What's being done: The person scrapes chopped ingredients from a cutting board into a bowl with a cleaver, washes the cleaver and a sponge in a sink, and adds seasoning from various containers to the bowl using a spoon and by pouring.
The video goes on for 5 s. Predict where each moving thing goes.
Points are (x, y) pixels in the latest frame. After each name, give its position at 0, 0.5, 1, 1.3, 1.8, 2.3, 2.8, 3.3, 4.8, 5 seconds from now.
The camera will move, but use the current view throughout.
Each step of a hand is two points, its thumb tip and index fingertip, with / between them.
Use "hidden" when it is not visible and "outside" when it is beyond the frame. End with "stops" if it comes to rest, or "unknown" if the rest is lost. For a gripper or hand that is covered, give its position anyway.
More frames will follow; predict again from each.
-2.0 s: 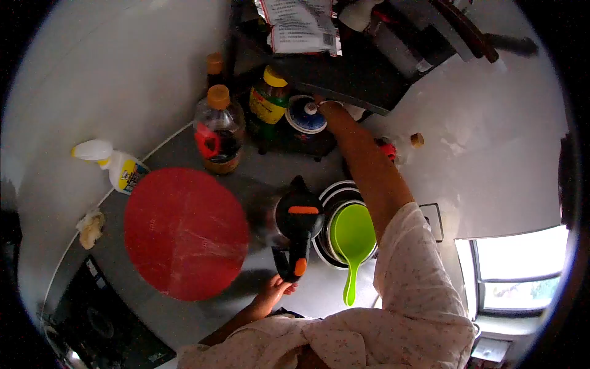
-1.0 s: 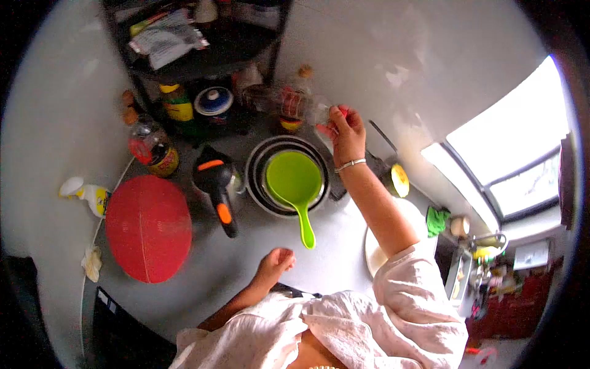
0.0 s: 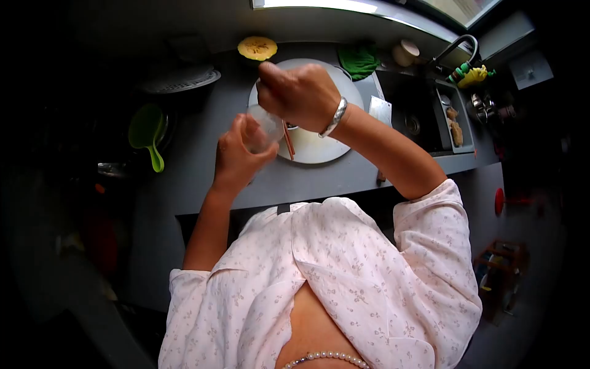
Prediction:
clear glass oil bottle: (259, 132) (256, 150) (252, 146) (257, 144) (262, 154) (268, 155) (246, 155) (244, 149) (256, 129) (258, 127)
red bottle cap: (179, 84) (272, 108) (269, 102) (273, 98) (288, 111) (293, 108) (336, 102) (299, 153) (336, 157) (336, 158)
pair of brown wooden chopsticks: (287, 137) (287, 137) (287, 137) (287, 137) (287, 137) (287, 137) (287, 137) (283, 110) (335, 112) (336, 113)
left hand: (275, 148)/(259, 127) (277, 165)/(266, 140) (272, 158)/(264, 132) (275, 159)/(268, 134) (281, 169)/(278, 143) (288, 172)/(285, 145) (263, 171)/(260, 146) (260, 157)/(248, 144) (260, 140)/(252, 125) (261, 139)/(253, 123)
right hand: (257, 89)/(276, 86) (272, 122)/(261, 90) (277, 108)/(268, 101) (267, 110)/(271, 90) (297, 115)/(284, 111) (290, 118)/(274, 103) (331, 91)/(319, 91) (284, 135)/(284, 146) (326, 140)/(323, 151) (326, 141)/(324, 152)

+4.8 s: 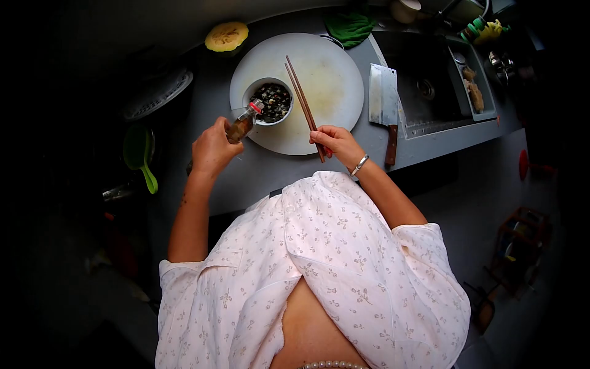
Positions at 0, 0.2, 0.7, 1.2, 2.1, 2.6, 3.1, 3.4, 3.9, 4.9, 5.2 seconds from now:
clear glass oil bottle: (231, 134) (232, 132) (232, 128) (231, 126) (237, 116) (233, 112) (232, 120) (238, 118) (241, 121) (237, 117) (235, 127)
left hand: (237, 146)/(227, 131) (237, 144)/(226, 129) (235, 144)/(226, 127) (233, 143)/(223, 127) (237, 133)/(228, 117) (233, 129)/(223, 113) (231, 137)/(222, 121) (239, 133)/(230, 117) (241, 138)/(232, 121) (241, 133)/(229, 118) (244, 137)/(232, 123)

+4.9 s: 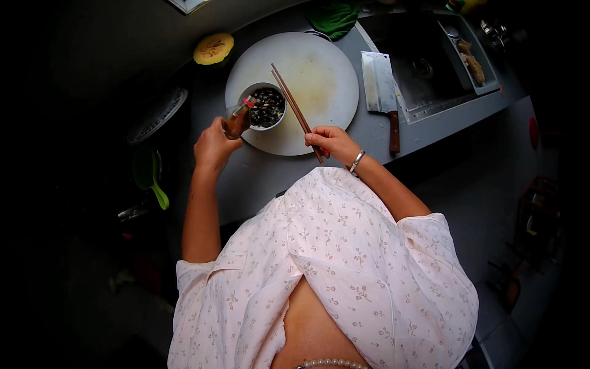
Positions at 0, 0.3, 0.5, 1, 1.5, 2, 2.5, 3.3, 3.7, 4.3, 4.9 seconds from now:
clear glass oil bottle: (232, 127) (232, 137) (232, 137) (236, 139) (232, 157) (230, 157) (229, 176) (214, 200) (212, 206) (203, 205) (198, 198)
red bottle cap: hidden hidden hidden hidden (302, 137) (311, 112) (207, 150) (167, 187) (165, 190) (160, 181) (173, 148)
pair of brown wooden chopsticks: (297, 112) (288, 115) (277, 126) (280, 118) (266, 110) (271, 112) stops
left hand: (238, 143)/(225, 129) (242, 146)/(229, 133) (246, 142)/(233, 130) (249, 149)/(234, 138) (251, 162)/(236, 150) (252, 164)/(231, 143) (250, 181)/(228, 165) (239, 215)/(224, 189) (237, 222)/(222, 192) (230, 222)/(215, 189) (224, 215)/(209, 182)
right hand: (307, 136)/(308, 147) (300, 140)/(302, 149) (295, 150)/(299, 158) (296, 141)/(301, 152) (280, 127)/(284, 137) (306, 96)/(293, 85) (210, 155)/(173, 116) (164, 189)/(141, 160) (180, 190)/(154, 187) (169, 197)/(145, 168) (146, 198)/(118, 168)

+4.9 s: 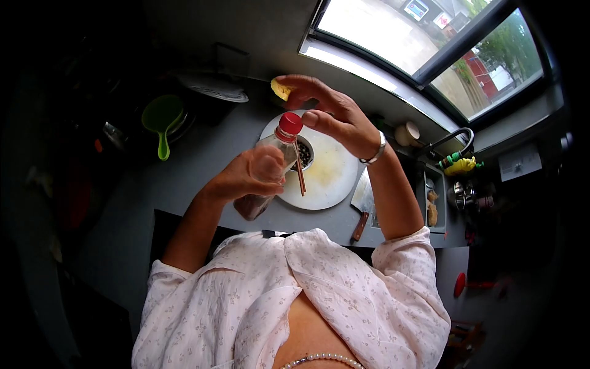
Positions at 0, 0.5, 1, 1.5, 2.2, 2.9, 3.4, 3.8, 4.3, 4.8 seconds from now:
clear glass oil bottle: (265, 168) (226, 169) (152, 157) (112, 153) (64, 166) (95, 72) (108, 67) (113, 67) hidden hidden
red bottle cap: (290, 123) (238, 122) (143, 112) (98, 114) hidden hidden hidden hidden hidden hidden
left hand: (281, 193)/(282, 164) (242, 189)/(244, 162) (160, 177)/(167, 151) (118, 170)/(124, 147) (79, 183)/(82, 161) (72, 108)/(56, 85) (74, 159)/(67, 147) (77, 169)/(73, 159) (79, 172)/(76, 164) (85, 173)/(84, 166)
right hand: (293, 128)/(286, 92) (243, 131)/(230, 112) (138, 108)/(144, 101) (93, 122)/(103, 101) (55, 140)/(54, 138) (104, 46)/(113, 47) (114, 59)/(121, 61) (111, 64)/(117, 61) (106, 78)/(111, 71) (98, 75)/(102, 69)

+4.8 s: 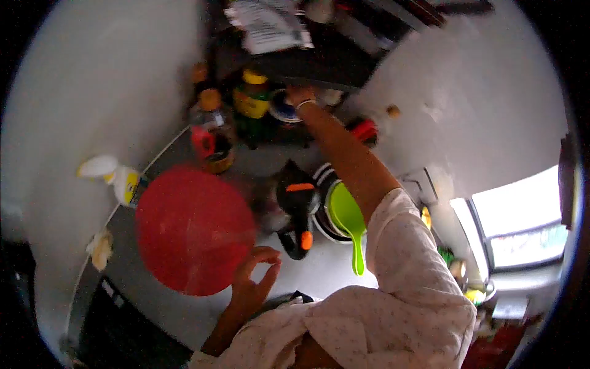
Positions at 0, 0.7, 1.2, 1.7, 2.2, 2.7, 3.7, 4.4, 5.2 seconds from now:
pair of brown wooden chopsticks: (413, 282) (413, 282) (413, 282) (418, 290) (432, 294) (427, 297) (425, 300) (430, 296) (434, 300)
left hand: (279, 270)/(278, 259) (381, 300)/(384, 296) (408, 309)/(401, 306) (419, 306)/(418, 309) (432, 303)/(428, 309) (405, 281)/(400, 271) stops
right hand: (283, 83)/(287, 75) (389, 282)/(383, 280) (410, 342)/(406, 340) (425, 329)/(428, 325) (434, 301)/(436, 298) (428, 295)/(429, 293) (427, 299)/(429, 297) (431, 295)/(433, 293) (437, 297)/(435, 295)

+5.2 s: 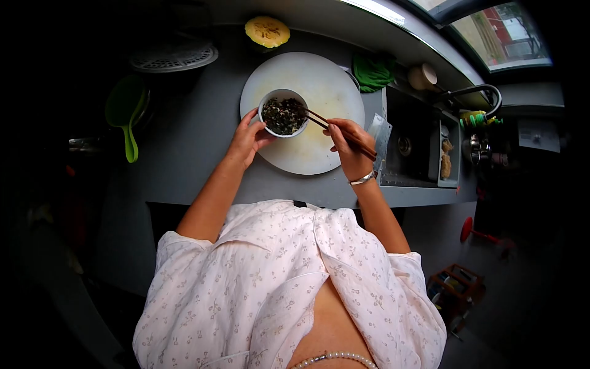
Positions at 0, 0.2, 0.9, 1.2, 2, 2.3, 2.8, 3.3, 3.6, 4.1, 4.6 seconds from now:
pair of brown wooden chopsticks: (337, 132) (329, 130) (332, 126) (328, 127) (336, 122) (319, 130) (331, 128) (320, 125) (325, 117) (328, 126) (324, 127)
right hand: (331, 125)/(329, 122) (325, 123)/(321, 121) (322, 120)/(319, 116) (322, 119)/(319, 117) (325, 117)/(322, 113) (311, 128)/(309, 124) (322, 123)/(320, 119) (308, 120)/(306, 115) (321, 113)/(318, 111) (321, 120)/(317, 117) (316, 122)/(313, 119)

